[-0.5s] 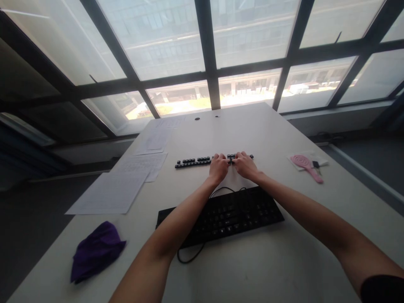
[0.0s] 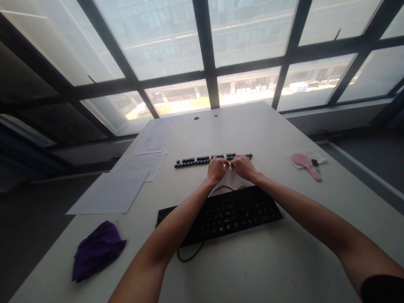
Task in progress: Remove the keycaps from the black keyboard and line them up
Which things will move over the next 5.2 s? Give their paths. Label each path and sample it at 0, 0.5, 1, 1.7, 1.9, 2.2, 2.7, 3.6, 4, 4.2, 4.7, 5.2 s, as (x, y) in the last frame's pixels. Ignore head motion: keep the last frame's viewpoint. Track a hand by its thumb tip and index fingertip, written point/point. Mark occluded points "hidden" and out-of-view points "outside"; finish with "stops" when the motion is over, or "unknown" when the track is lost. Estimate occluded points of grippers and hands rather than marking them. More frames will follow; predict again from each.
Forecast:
black keycap: (228, 165) (239, 203) (239, 204) (240, 204) (240, 205) (239, 204) (240, 205) (240, 205) (239, 205) hidden hidden hidden
black keycap: (231, 164) (242, 202) (242, 203) (242, 204) (243, 204) (242, 204) (242, 203) (242, 204) (241, 204) hidden hidden hidden
left hand: (229, 166)/(230, 165) (239, 207)/(241, 207) (239, 206)/(242, 207) (239, 206)/(243, 207) (240, 206)/(243, 207) (239, 206)/(243, 207) (239, 206)/(242, 207) (239, 207)/(242, 207) (240, 207)/(243, 208) (241, 209)/(244, 209) (236, 190)/(238, 188) (237, 162)/(238, 162)
right hand: (232, 165)/(232, 168) (244, 202)/(243, 205) (245, 204)/(243, 208) (245, 203)/(243, 208) (246, 203)/(244, 209) (244, 203)/(242, 209) (244, 203)/(243, 208) (246, 203)/(245, 206) (246, 205)/(244, 210) (247, 207)/(244, 211) (249, 191)/(245, 191) (242, 160)/(241, 162)

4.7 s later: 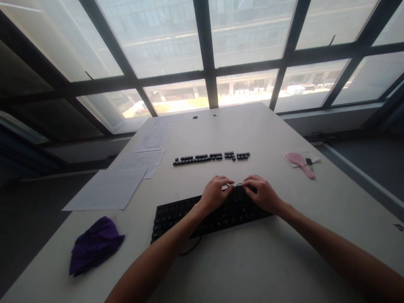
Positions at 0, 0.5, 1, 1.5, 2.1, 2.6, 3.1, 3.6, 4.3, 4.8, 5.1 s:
black keycap: (233, 159) (234, 157) (236, 163) (248, 197) (247, 195) (247, 197) hidden hidden hidden hidden hidden
black keycap: (239, 158) (239, 156) (241, 161) (253, 194) (252, 194) (251, 195) (252, 196) hidden hidden hidden hidden
black keycap: hidden hidden hidden (244, 157) (244, 157) (244, 157) (244, 157) (244, 157) (244, 157) (256, 185) (259, 193)
black keycap: hidden hidden hidden (247, 157) (247, 157) (247, 157) (247, 157) (247, 157) (248, 157) (263, 180) (263, 191)
left hand: (234, 186)/(236, 184) (235, 160)/(235, 160) (237, 164)/(239, 164) (248, 199)/(249, 199) (247, 198)/(248, 197) (247, 199)/(248, 199) (248, 200)/(248, 202) (245, 186)/(245, 184) (245, 158)/(246, 160) (257, 187)/(257, 186) (259, 196)/(261, 195)
right hand: (246, 186)/(242, 187) (240, 158)/(239, 160) (241, 162)/(240, 164) (254, 196)/(253, 199) (254, 196)/(251, 200) (254, 196)/(252, 200) (257, 196)/(253, 202) (260, 179)/(253, 180) (248, 159)/(245, 160) (263, 182)/(261, 183) (264, 193)/(262, 196)

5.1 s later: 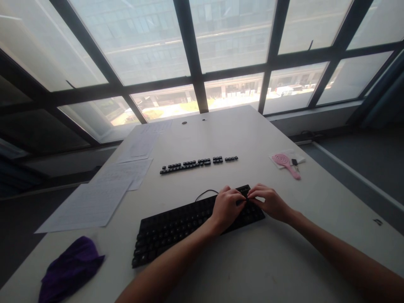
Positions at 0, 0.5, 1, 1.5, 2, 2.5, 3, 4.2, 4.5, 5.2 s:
black keycap: (161, 173) (161, 173) (161, 173) (161, 174) (162, 175) (157, 180) (143, 228) stops
black keycap: hidden hidden hidden hidden (161, 175) (157, 180) (145, 229) (144, 232) stops
left hand: (246, 202)/(248, 201) (246, 203)/(248, 204) (246, 203)/(247, 205) (160, 177)/(161, 174) (160, 177)/(160, 172) (154, 181)/(155, 179) (138, 232)/(140, 229) (137, 238)/(143, 235) stops
right hand: (250, 199)/(248, 202) (255, 200)/(248, 205) (254, 200)/(249, 205) (206, 180)/(200, 181) (163, 175)/(163, 175) (158, 181)/(158, 184) (146, 231)/(142, 234) (144, 234)/(144, 241) (145, 231)/(146, 239) (143, 236)/(145, 240)

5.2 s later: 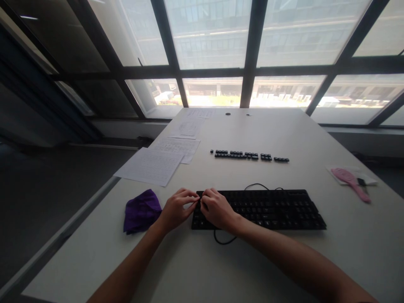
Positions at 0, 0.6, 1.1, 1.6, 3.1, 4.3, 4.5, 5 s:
black keycap: (217, 156) (217, 156) (217, 156) (216, 154) (209, 198) (210, 199) hidden hidden
black keycap: (220, 156) (220, 156) (220, 156) (219, 154) (212, 198) (213, 200) hidden hidden
left hand: (197, 202)/(201, 202) (198, 202)/(199, 206) (210, 161)/(212, 158) (217, 156)/(219, 155) (208, 201)/(212, 201) (208, 200)/(210, 201) (209, 176)/(211, 173) (223, 156)/(226, 154)
right hand: (201, 203)/(202, 206) (201, 203)/(201, 206) (223, 161)/(222, 159) (219, 154)/(219, 157) (212, 200)/(211, 204) (213, 203)/(211, 206) (226, 177)/(223, 175) (227, 155)/(226, 157)

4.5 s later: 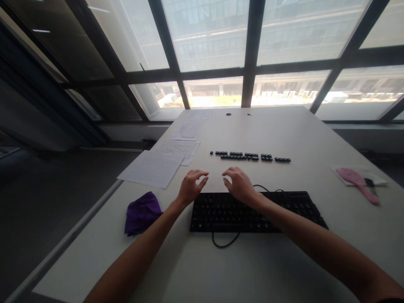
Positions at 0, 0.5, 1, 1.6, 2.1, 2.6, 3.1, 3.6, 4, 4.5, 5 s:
black keycap: (222, 157) (221, 156) (215, 168) (216, 200) (217, 200) (218, 202) hidden hidden hidden hidden hidden
black keycap: (225, 157) (225, 156) (223, 166) (219, 200) (220, 200) (221, 202) hidden hidden hidden hidden hidden
black keycap: hidden hidden hidden (229, 158) (229, 158) (229, 158) (229, 158) (228, 156) (225, 158) (225, 197) (228, 200)
black keycap: hidden hidden hidden (232, 158) (232, 158) (232, 158) (232, 158) (232, 156) (230, 157) (230, 196) (231, 199)
left hand: (207, 178)/(209, 176) (222, 157)/(225, 156) (216, 169)/(216, 168) (216, 203)/(219, 202) (216, 202)/(219, 203) (215, 207)/(220, 206) (215, 185)/(217, 182) (228, 157)/(230, 154) (226, 158)/(227, 157) (224, 200)/(226, 199) (227, 202)/(229, 203)
right hand: (224, 179)/(221, 178) (226, 156)/(225, 159) (224, 166)/(222, 168) (223, 202)/(220, 204) (222, 202)/(220, 207) (221, 205)/(222, 211) (231, 184)/(227, 182) (231, 157)/(231, 158) (230, 158)/(229, 160) (232, 200)/(229, 202) (232, 202)/(229, 206)

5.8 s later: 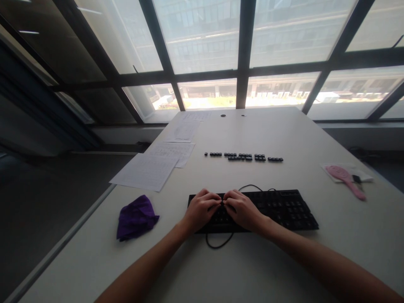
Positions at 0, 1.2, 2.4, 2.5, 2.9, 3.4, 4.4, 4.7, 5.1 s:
black keycap: (229, 158) (230, 156) (233, 200) (234, 200) (234, 200) (234, 200) (235, 201) hidden hidden
black keycap: (232, 158) (234, 157) (236, 200) (236, 200) (236, 200) (237, 201) (237, 201) hidden hidden
left hand: (220, 204)/(224, 204) (230, 158)/(233, 158) (233, 202)/(233, 202) (233, 203)/(234, 202) (233, 202)/(235, 202) (233, 202)/(236, 203) (231, 204)/(235, 204) (231, 169)/(232, 165) (237, 157)/(238, 157)
right hand: (226, 205)/(224, 209) (233, 157)/(233, 159) (237, 201)/(233, 203) (237, 201)/(233, 203) (237, 203)/(235, 206) (238, 204)/(235, 207) (237, 205)/(236, 208) (246, 169)/(243, 168) (241, 157)/(240, 159)

